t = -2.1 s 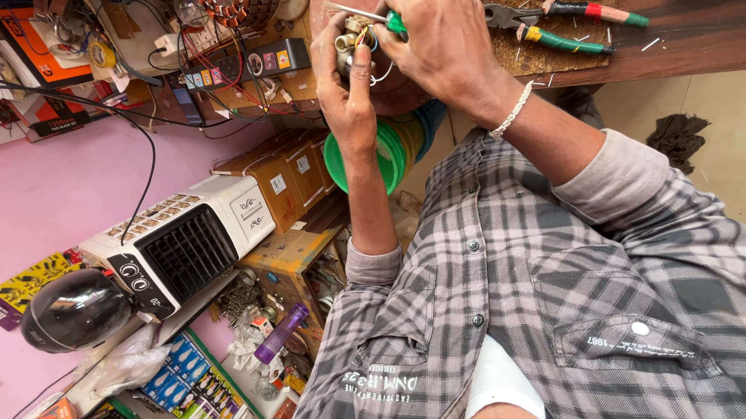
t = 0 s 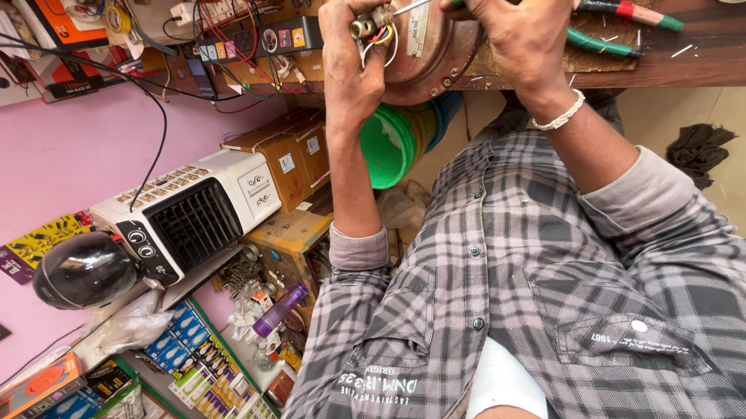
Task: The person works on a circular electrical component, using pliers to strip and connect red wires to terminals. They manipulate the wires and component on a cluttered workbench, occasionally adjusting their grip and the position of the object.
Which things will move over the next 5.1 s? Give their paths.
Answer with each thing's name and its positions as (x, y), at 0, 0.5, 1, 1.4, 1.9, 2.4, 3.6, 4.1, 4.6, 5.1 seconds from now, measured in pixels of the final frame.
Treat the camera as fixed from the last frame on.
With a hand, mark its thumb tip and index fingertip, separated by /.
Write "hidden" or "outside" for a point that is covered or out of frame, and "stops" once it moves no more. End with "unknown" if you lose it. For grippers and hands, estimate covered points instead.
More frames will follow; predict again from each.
round pinkish-brown fan motor: (406, 41) (400, 35) (391, 39) (391, 33) (392, 24) (396, 28) (407, 14) stops
left hand: (383, 37)/(374, 7) (379, 38)/(374, 4) (366, 58)/(366, 20) (364, 57)/(361, 20) (362, 61)/(358, 29) (368, 64)/(362, 30) (332, 133)/(336, 118) (350, 121)/(356, 118) (390, 82)/(386, 87) (404, 101)/(399, 104)

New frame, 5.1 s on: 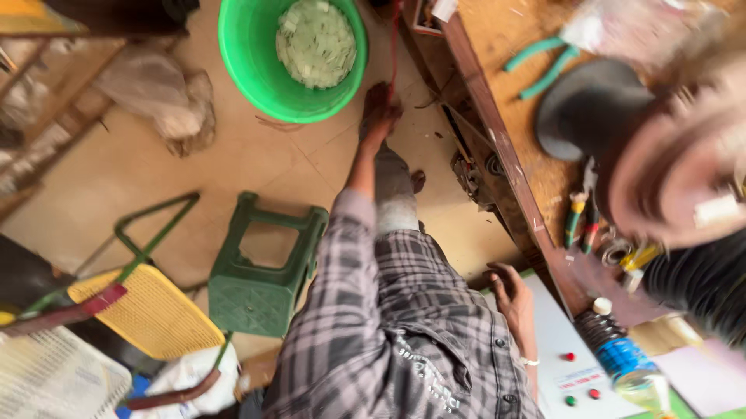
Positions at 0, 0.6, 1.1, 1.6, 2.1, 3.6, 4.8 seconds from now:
red twin test wire: (394, 52) (378, 197) (383, 301) (353, 369) (414, 398) (603, 396) outside
left hand: (406, 96)/(394, 85) (367, 181)/(389, 179) (256, 156)/(279, 151) (302, 171)/(328, 178) (393, 294)/(403, 283) (727, 371)/(699, 369) outside
right hand: (489, 275)/(489, 266) (413, 260)/(405, 230) (484, 394)/(481, 392) outside outside outside outside

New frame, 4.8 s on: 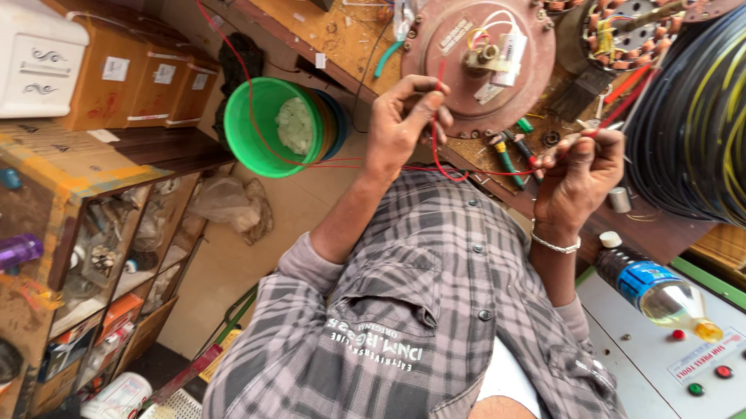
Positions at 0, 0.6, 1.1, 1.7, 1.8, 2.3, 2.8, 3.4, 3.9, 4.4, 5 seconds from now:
red twin test wire: (437, 170) (424, 153) (415, 152) (417, 144) (417, 143) (418, 142) (422, 153) (423, 157) (411, 162) (417, 153) (425, 155)
left hand: (436, 91)/(443, 85) (437, 46)/(450, 44) (432, 70)/(431, 52) (438, 62)/(439, 49) (437, 63)/(438, 49) (437, 57)/(444, 39) (446, 64)/(455, 48) (447, 66)/(462, 51) (445, 73)/(465, 60) (460, 70)/(465, 57) (462, 74)/(468, 61)
right hand: (588, 142)/(588, 140) (607, 130)/(601, 134) (574, 132)/(581, 130) (569, 130)/(578, 132) (570, 130)/(578, 132) (558, 125)/(565, 122) (523, 121)/(531, 111) (521, 129)/(529, 116) (527, 126)/(538, 117) (546, 119)/(550, 122) (561, 112)/(569, 108)

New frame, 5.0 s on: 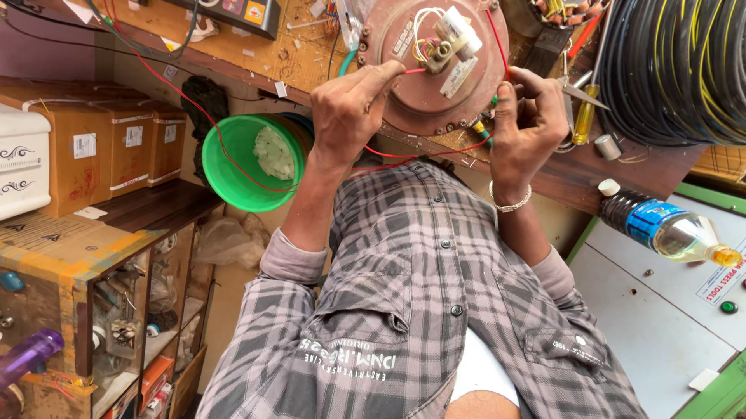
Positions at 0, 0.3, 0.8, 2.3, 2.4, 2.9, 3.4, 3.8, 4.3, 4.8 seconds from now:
pliers with red and green handles: (481, 129) (481, 129) (481, 129) (481, 129) (481, 129) (460, 109) (563, 156) (543, 183) (518, 141) (463, 156)
red twin test wire: (387, 163) (384, 167) (383, 173) (375, 161) (372, 165) (373, 169) (380, 165) (397, 140) (349, 157) (345, 162)
left hand: (397, 77)/(398, 65) (400, 73)/(397, 64) (403, 74)/(398, 62) (446, 145)/(452, 141) (431, 150)/(437, 146) (346, 139)/(358, 133) (344, 146)/(357, 142) (397, 131)/(406, 131) (411, 138)/(418, 134) (404, 142)/(413, 146)
right hand: (505, 85)/(512, 79) (488, 117)/(493, 113) (474, 117)/(481, 113) (458, 153)/(451, 146) (456, 160)/(443, 146) (463, 141)/(487, 94) (512, 161)/(532, 141) (514, 165)/(543, 144) (502, 161)/(518, 140) (447, 174)/(451, 127)

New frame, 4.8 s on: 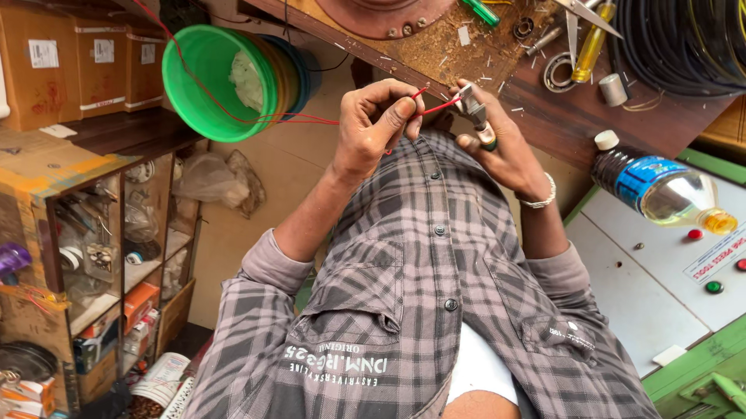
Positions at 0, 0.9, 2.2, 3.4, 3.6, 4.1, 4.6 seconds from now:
pliers with red and green handles: (478, 119) (462, 114) (477, 110) (480, 114) (475, 117) stops
red twin test wire: (338, 122) (337, 140) (344, 148) stops
right hand: (457, 139)/(468, 82) (437, 135)/(440, 87) (465, 124)/(480, 73) (455, 139)/(486, 74) (454, 141)/(480, 77) (453, 142)/(479, 79) (457, 143)/(477, 89)

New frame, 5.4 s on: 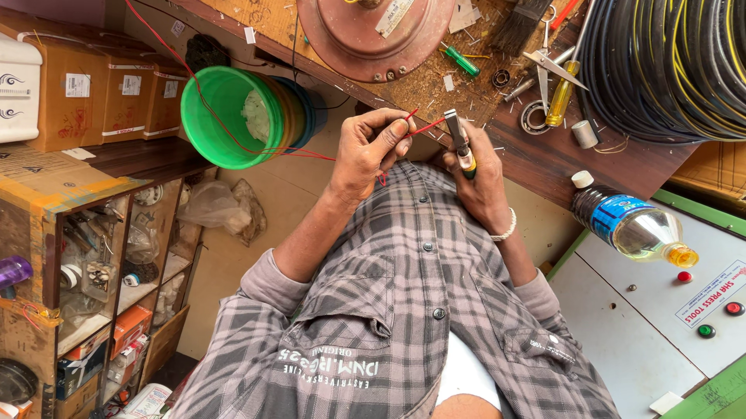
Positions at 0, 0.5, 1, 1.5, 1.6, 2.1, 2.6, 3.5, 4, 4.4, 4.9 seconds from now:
pliers with red and green handles: (459, 142) (487, 116) (455, 118) (434, 132) (433, 131) (436, 133) (449, 134) (554, 128) (546, 120) (524, 64) (524, 64)
red twin test wire: (335, 158) (331, 156) (330, 157) (334, 160) (334, 161) (334, 164) (337, 166) (366, 164) (370, 168) (350, 154) (369, 158)
left hand: (405, 123)/(414, 127) (403, 118)/(410, 127) (401, 121)/(410, 133) (402, 123)/(410, 136) (403, 124)/(411, 137) (405, 125)/(413, 138) (410, 123)/(420, 134) (357, 109)/(364, 112) (366, 118)/(373, 119) (406, 114)/(413, 110) (420, 129)/(425, 129)
right hand: (446, 154)/(458, 114) (472, 148)/(499, 106) (449, 154)/(466, 107) (440, 161)/(445, 118) (441, 160)/(445, 119) (444, 155)/(447, 119) (455, 145)/(471, 103) (539, 151)/(531, 127) (538, 120)/(531, 118) (482, 131)/(471, 129) (443, 143)/(439, 142)

